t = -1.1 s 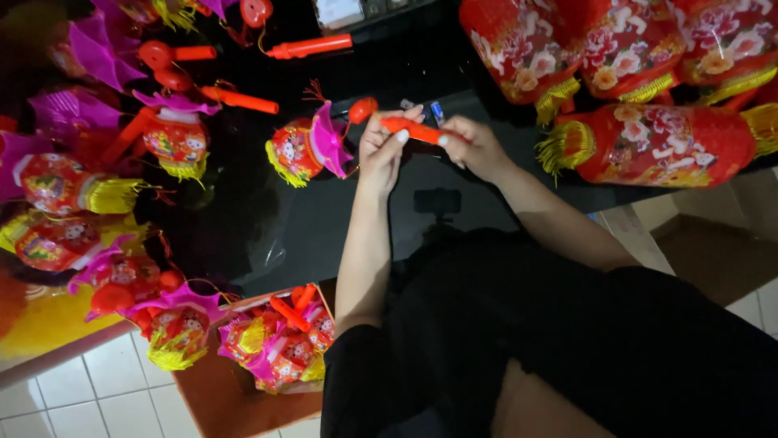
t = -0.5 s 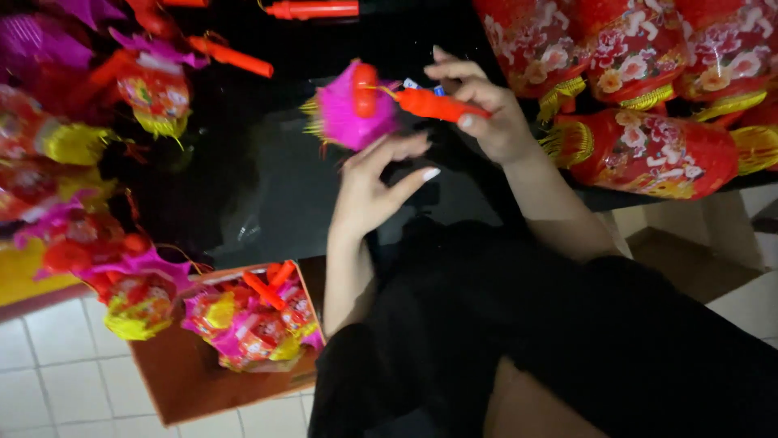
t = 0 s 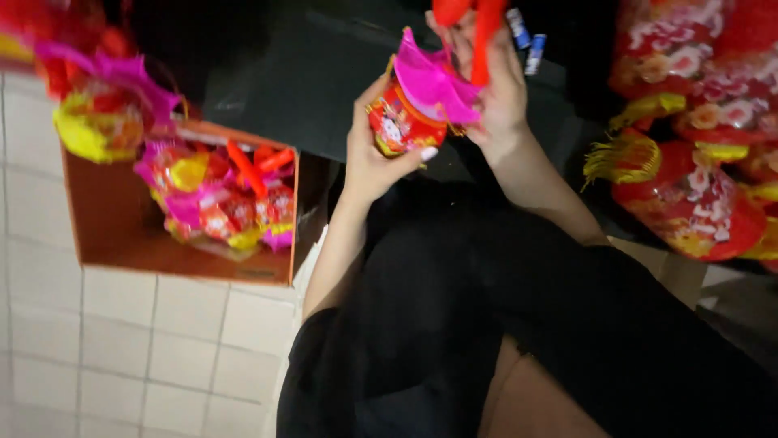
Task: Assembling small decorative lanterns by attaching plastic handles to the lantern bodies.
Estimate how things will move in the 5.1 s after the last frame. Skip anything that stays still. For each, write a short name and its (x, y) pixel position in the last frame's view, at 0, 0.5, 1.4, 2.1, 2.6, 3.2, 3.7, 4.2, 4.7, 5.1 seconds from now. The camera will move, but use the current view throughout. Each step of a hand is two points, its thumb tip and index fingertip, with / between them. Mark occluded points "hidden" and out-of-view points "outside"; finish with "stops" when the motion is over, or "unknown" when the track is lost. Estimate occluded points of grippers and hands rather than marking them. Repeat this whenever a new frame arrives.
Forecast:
small red lantern with pink top and red handle: (417, 107) (236, 185) (258, 255) stops
small red lantern with pink top and red handle: hidden hidden hidden outside outside (515, 111) (494, 103) (490, 87) (502, 69) (493, 72)
left hand: (431, 151)/(384, 80) (252, 176)/(220, 186) (378, 49)/(316, 33) (357, 12)/(339, 3) (430, 85)/(410, 66) (482, 78)/(496, 61) (449, 63)/(455, 53) (468, 108)/(460, 53) (493, 116)/(477, 51) (482, 109)/(469, 45)
right hand: (501, 37)/(464, 17) (295, 157)/(279, 122) (453, 103)/(450, 90) (492, 99)/(490, 90) (481, 105)/(521, 63) (487, 150)/(517, 71) (506, 139)/(504, 80) (476, 138)/(508, 71) (470, 122)/(511, 59) (465, 120)/(483, 77)

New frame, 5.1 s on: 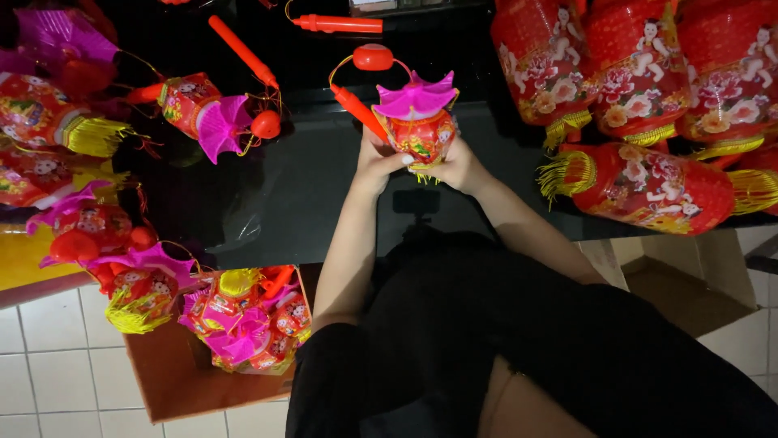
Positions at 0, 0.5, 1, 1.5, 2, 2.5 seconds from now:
small red lantern with pink top and red handle: (419, 125) (398, 114) (368, 102) (387, 115) (417, 121) (387, 146)
left hand: (421, 158)/(393, 107) (394, 145)/(370, 107) (359, 131)/(347, 100) (377, 143)/(368, 106) (416, 163)/(391, 118) (380, 150)/(378, 124)
right hand: (410, 170)/(414, 130) (418, 155)/(407, 139) (435, 160)/(434, 137) (427, 159)/(422, 181) (411, 165)/(446, 105) (419, 150)/(418, 134)

